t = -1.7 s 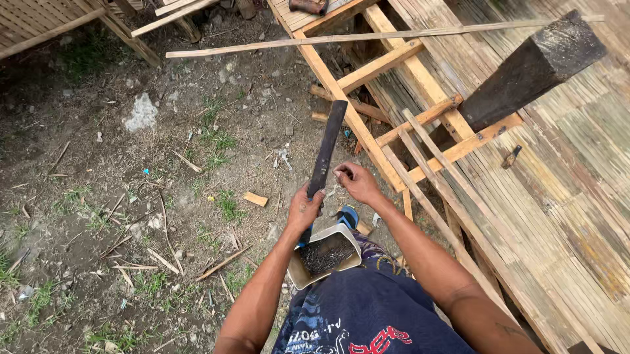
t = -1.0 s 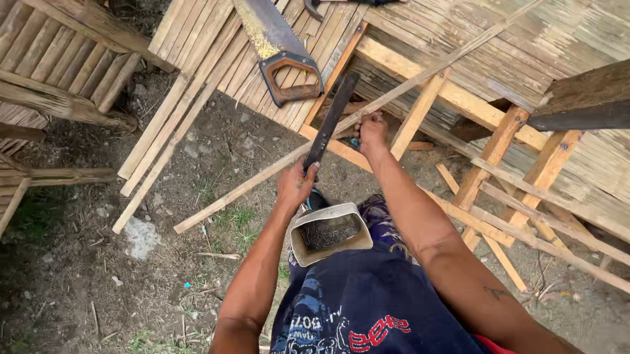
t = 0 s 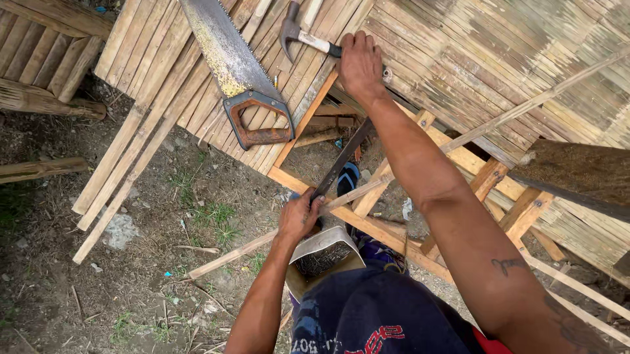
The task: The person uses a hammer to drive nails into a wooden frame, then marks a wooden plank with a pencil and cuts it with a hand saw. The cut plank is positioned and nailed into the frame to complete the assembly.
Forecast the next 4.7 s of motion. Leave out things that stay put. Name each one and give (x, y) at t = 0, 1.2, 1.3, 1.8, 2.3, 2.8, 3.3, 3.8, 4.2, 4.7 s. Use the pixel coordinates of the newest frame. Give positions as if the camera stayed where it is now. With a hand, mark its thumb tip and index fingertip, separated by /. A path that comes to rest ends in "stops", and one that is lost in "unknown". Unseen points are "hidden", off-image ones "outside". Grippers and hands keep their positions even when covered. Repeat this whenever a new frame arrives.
machete with blue handle: (338, 167) (355, 203) (355, 201) (356, 200) (358, 198) (356, 205) (325, 95) (304, 8) stops
claw hammer: (317, 43) (437, 214) (442, 212) (462, 211) (476, 237) (447, 198) (385, 131) (337, 57) (335, 101) (356, 172)
long bamboo strip: (433, 154) (399, 152) (401, 151) (401, 150) (406, 146) (413, 146) (432, 148) (432, 148) (426, 145) (419, 98)
left hand: (321, 196)/(317, 194) (330, 223)/(324, 213) (330, 223)/(324, 213) (331, 222)/(325, 213) (330, 215)/(324, 210) (331, 221)/(326, 214) (320, 151)/(311, 118) (311, 96)/(311, 81) (283, 227)/(275, 212) (272, 206)/(265, 190)
right hand: (343, 57)/(346, 42) (429, 236)/(431, 231) (435, 237)/(433, 231) (450, 239)/(446, 229) (454, 254)/(453, 243) (423, 220)/(430, 214) (378, 161)/(384, 150) (339, 87)/(344, 69) (326, 127)/(336, 124) (341, 190)/(348, 183)

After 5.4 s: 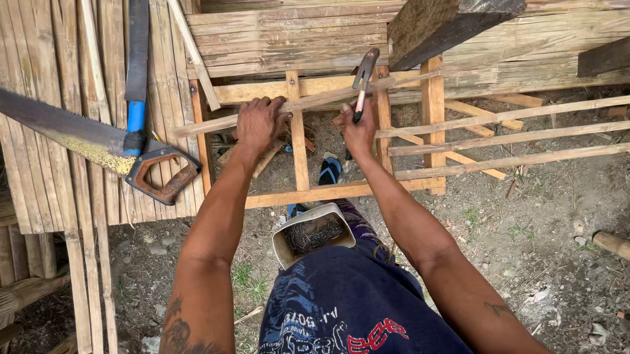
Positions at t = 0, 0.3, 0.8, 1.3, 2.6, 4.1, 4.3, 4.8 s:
claw hammer: (361, 96) (368, 89) (333, 69) (374, 66) (337, 51) (231, 90) (257, 91) (268, 92)
long bamboo strip: (394, 82) (400, 92) (386, 83) (423, 81) (397, 63) (366, 73) (368, 73) (379, 71)
left hand: (287, 117)/(282, 99) (283, 113)/(284, 92) (289, 100)/(285, 87) (240, 87)/(233, 84) (324, 231)/(329, 216) (210, 85)/(205, 85) (210, 85)/(206, 85) (240, 79)/(254, 80)
right hand: (345, 106)/(351, 107) (341, 96)/(352, 97) (312, 85)/(320, 82) (348, 80)/(359, 78) (322, 75)/(328, 68) (251, 107)/(251, 93) (274, 112)/(275, 103) (287, 115)/(291, 109)

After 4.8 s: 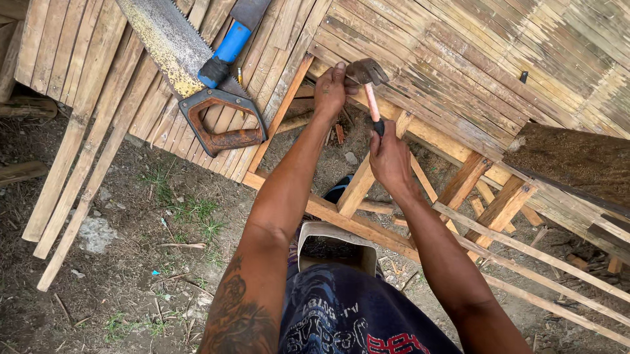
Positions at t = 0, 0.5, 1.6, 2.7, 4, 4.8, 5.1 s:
claw hammer: (371, 100) (371, 100) (367, 101) (409, 156) (449, 167) (401, 118) (420, 166)
left hand: (345, 62)/(354, 69) (345, 71)/(353, 81) (345, 143)/(342, 145) (365, 112)/(373, 101) (376, 93)/(378, 83) (374, 88)/(376, 79) (365, 151)/(364, 150)
right hand: (375, 136)/(381, 131) (360, 110)/(367, 96) (371, 135)/(379, 132) (398, 178)/(401, 180) (427, 182)/(433, 174) (396, 146)/(400, 146) (409, 188)/(412, 188)

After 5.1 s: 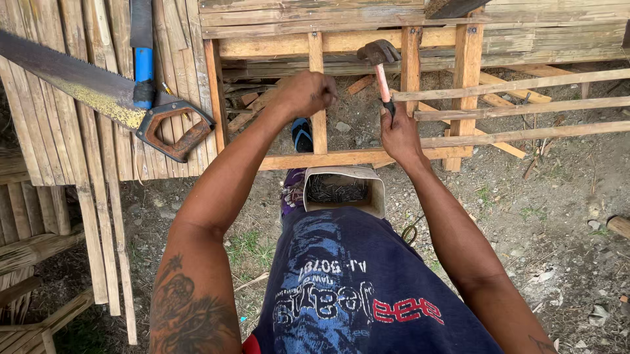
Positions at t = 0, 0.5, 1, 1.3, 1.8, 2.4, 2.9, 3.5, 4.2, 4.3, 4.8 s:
claw hammer: (383, 83) (382, 136) (397, 109) (416, 44) (402, 12) (404, 45) (393, 53) (397, 42) (388, 63) (390, 55) (401, 100)
left hand: (327, 101)/(328, 101) (329, 190)/(326, 189) (356, 192)/(360, 188) (362, 17)/(369, 12) (366, 17)/(367, 9) (370, 30)/(371, 24) (371, 32)/(371, 27) (357, 35)/(373, 3) (353, 31)/outside (353, 30)/outside (341, 165)/(338, 166)
right hand: (385, 109)/(389, 107) (387, 163)/(390, 163) (397, 135)/(399, 139) (418, 94)/(428, 53) (410, 59)/(409, 18) (403, 75)/(412, 61) (393, 84)/(399, 76) (392, 76)/(395, 73) (385, 78)/(389, 78) (388, 93)/(392, 95) (398, 122)/(402, 119)

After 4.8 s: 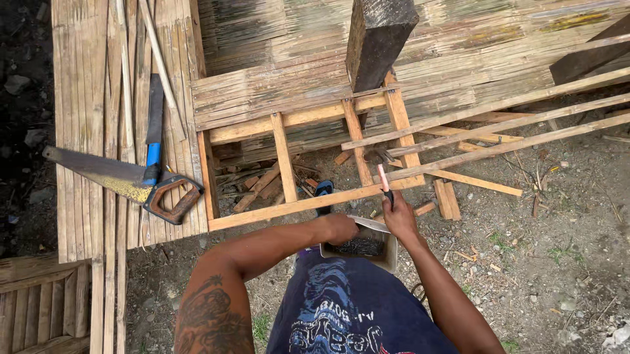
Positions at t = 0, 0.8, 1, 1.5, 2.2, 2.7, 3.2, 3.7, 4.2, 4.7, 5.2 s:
claw hammer: (383, 177) (406, 175) (403, 172) (398, 167) (398, 129) (404, 121) (409, 129) (396, 116) (390, 120) (402, 141) (405, 152)
left hand: (346, 239)/(345, 240) (345, 249)/(347, 245) (348, 254)/(345, 254) (361, 228)/(364, 229) (371, 119)/(368, 116) (383, 121)/(362, 116) (383, 125)/(360, 121) (366, 156)/(361, 150) (372, 162)/(371, 159) (374, 163)/(378, 158) (361, 147)/(364, 139)
right hand: (384, 195)/(388, 192) (400, 197)/(404, 200) (399, 194)/(403, 193) (399, 181)/(401, 180) (405, 140)/(407, 140) (412, 139)/(416, 138) (409, 136)/(407, 129) (405, 133)/(407, 131) (394, 135)/(400, 137) (392, 153)/(395, 150) (397, 165)/(399, 162)

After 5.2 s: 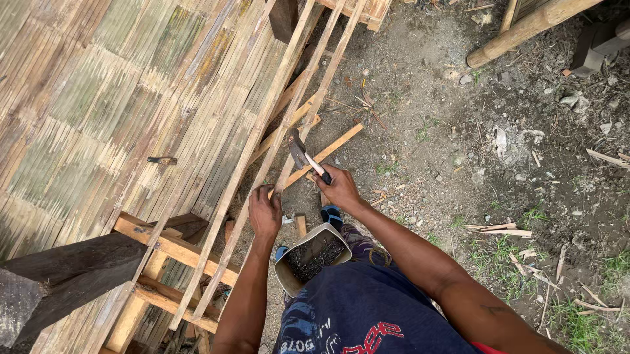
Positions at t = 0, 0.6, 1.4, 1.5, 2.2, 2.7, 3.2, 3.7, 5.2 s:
claw hammer: (312, 163) (300, 178) (280, 201) (278, 198) (251, 171) (243, 187) (228, 224) (210, 255) (204, 260)
long bamboo strip: (258, 128) (306, 143) (344, 188) (334, 181) (290, 146) (230, 194) (209, 245) (200, 259) (226, 204)
left hand: (277, 195)/(272, 186) (288, 192)/(277, 187) (379, 230)/(379, 227) (387, 220)/(388, 220) (296, 229)/(289, 226) (206, 238)/(207, 240) (201, 277)/(197, 280) (198, 267)/(195, 272) (210, 236)/(220, 226)
right hand: (318, 181)/(317, 175) (324, 177)/(306, 166) (305, 188)/(282, 197) (296, 186)/(274, 194) (270, 160)/(253, 164) (261, 179)/(239, 183) (243, 218)/(229, 217) (232, 255)/(232, 248) (222, 258)/(223, 249)

